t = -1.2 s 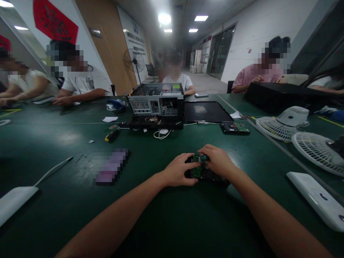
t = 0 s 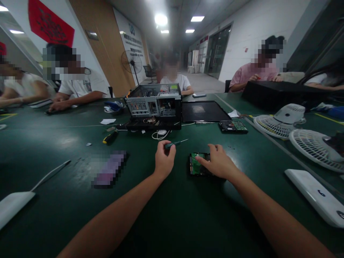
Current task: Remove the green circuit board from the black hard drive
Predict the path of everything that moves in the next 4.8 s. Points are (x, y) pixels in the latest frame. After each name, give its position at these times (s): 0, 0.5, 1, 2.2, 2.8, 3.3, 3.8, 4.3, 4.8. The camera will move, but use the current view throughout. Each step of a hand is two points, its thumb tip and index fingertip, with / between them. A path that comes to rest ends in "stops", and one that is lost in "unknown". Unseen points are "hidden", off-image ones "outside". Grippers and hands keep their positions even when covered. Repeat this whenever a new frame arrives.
black hard drive with green circuit board: (206, 165) (202, 161) (201, 160) (202, 160) (201, 161) (201, 156) stops
small teal-handled screwdriver: (171, 145) (172, 145) (176, 147) (177, 147) (191, 135) (193, 137) stops
left hand: (174, 145)/(172, 142) (174, 144)/(173, 142) (178, 147)/(175, 142) (180, 146)/(176, 141) (194, 135)/(197, 127) (197, 129)/(200, 126) (194, 129)/(198, 126) (194, 127)/(200, 125) (198, 129)/(201, 127)
right hand: (197, 156)/(208, 145) (195, 160)/(198, 145) (195, 161)/(197, 151) (194, 161)/(197, 150) (195, 159)/(198, 150) (195, 154)/(199, 146) (196, 154)/(202, 145) stops

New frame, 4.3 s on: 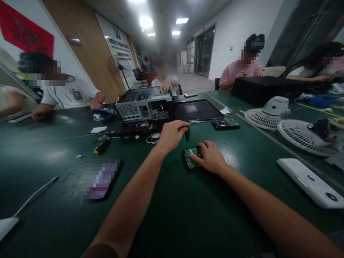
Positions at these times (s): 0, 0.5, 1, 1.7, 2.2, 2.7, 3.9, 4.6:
left hand: (187, 128)/(192, 125) (190, 129)/(193, 127) (191, 130)/(192, 127) (196, 132)/(192, 129) (189, 128)/(190, 129) (192, 130)/(193, 129) (198, 134)/(193, 129) (195, 130)/(196, 127)

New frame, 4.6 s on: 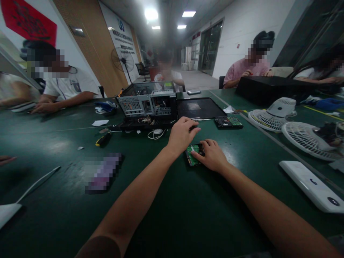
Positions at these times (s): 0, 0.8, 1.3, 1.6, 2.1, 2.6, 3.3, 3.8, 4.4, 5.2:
left hand: (198, 128)/(199, 124) (199, 130)/(193, 125) (192, 128)/(197, 123) (197, 129)/(198, 125) (199, 130)/(193, 126) (192, 126)/(196, 124) (198, 130)/(191, 126) (196, 127)/(194, 125) (194, 127)/(198, 126) (196, 127)/(197, 127)

